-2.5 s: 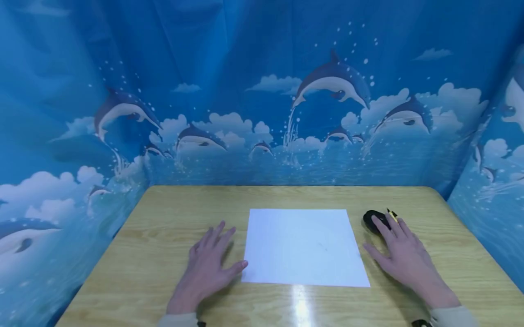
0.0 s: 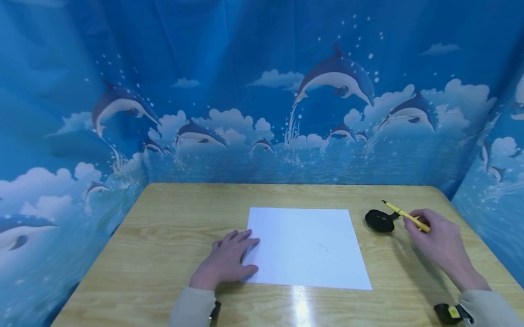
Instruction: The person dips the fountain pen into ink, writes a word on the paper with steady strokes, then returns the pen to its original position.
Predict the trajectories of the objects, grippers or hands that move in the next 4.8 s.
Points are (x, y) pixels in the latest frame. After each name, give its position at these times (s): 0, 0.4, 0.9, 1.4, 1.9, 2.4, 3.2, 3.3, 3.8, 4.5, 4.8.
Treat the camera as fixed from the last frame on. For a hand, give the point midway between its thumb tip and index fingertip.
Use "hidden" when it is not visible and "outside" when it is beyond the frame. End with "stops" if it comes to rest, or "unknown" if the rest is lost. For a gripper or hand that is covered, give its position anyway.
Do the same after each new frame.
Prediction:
yellow fountain pen: (408, 216) (406, 220) (406, 223) (402, 226) (402, 226) (401, 224) (406, 228) (406, 228) (406, 226) (404, 224) (402, 222)
right hand: (407, 219) (404, 220) (402, 223) (400, 226) (401, 225) (393, 219) (393, 220) (393, 221) (390, 221) stops

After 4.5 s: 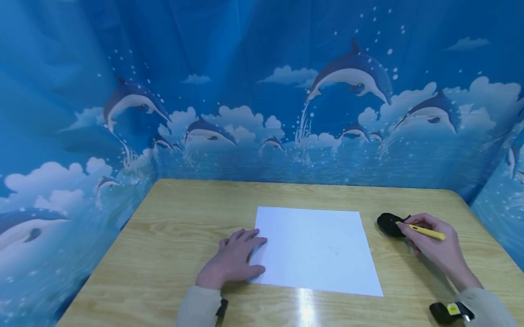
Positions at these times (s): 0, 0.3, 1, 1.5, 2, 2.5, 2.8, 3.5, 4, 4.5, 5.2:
yellow fountain pen: (420, 230) (418, 228) (414, 229) (396, 230) (366, 227) (344, 223) (334, 222) (313, 221) (299, 220) (289, 222) (282, 224)
right hand: (402, 224) (400, 224) (395, 225) (374, 222) (344, 221) (324, 221) (315, 221) (295, 221) (284, 221) (275, 224) (268, 228)

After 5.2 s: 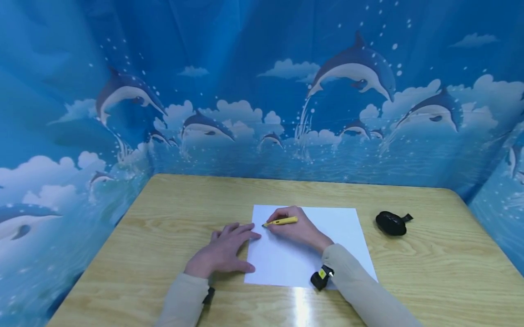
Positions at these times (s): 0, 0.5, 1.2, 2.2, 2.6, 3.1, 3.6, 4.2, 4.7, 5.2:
yellow fountain pen: (281, 222) (281, 223) (287, 223) (295, 225) (298, 224) (301, 225) (305, 225) (311, 227) (315, 226) (318, 227)
right hand: (266, 226) (267, 227) (274, 227) (282, 229) (284, 228) (287, 229) (291, 229) (297, 230) (300, 230) (303, 230)

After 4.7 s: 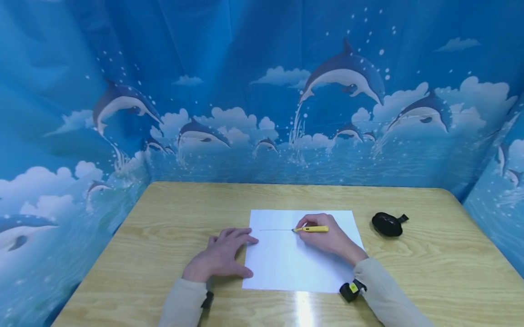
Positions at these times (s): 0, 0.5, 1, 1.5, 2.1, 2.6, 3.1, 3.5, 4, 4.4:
yellow fountain pen: (311, 229) (315, 229) (319, 230) (325, 230) (333, 230) (339, 231) (347, 231) (353, 233) (361, 234) (367, 234)
right hand: (297, 233) (299, 233) (304, 233) (311, 233) (318, 233) (324, 232) (332, 233) (338, 233) (345, 233) (350, 234)

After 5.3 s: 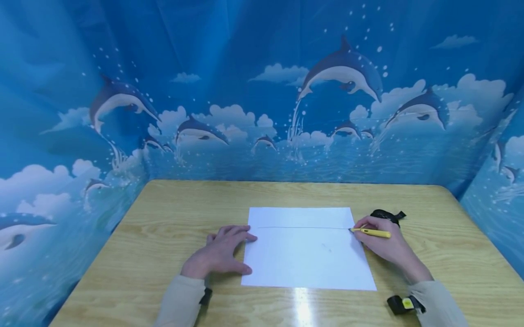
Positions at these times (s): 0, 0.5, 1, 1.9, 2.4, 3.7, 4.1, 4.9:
yellow fountain pen: (371, 232) (358, 214) (335, 211) (321, 207) stops
right hand: (353, 230) (339, 213) (318, 211) (306, 208) (306, 208) (306, 209) stops

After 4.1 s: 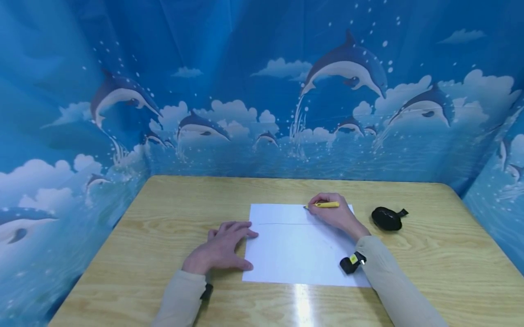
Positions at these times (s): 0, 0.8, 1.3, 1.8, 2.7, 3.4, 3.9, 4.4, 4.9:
yellow fountain pen: (323, 205) (323, 207) (323, 208) (323, 209) (322, 213) (322, 213) (322, 214) (321, 217) (321, 219)
right hand: (308, 206) (309, 210) (309, 212) (309, 214) (306, 217) (307, 219) (307, 220) (307, 223) (306, 226)

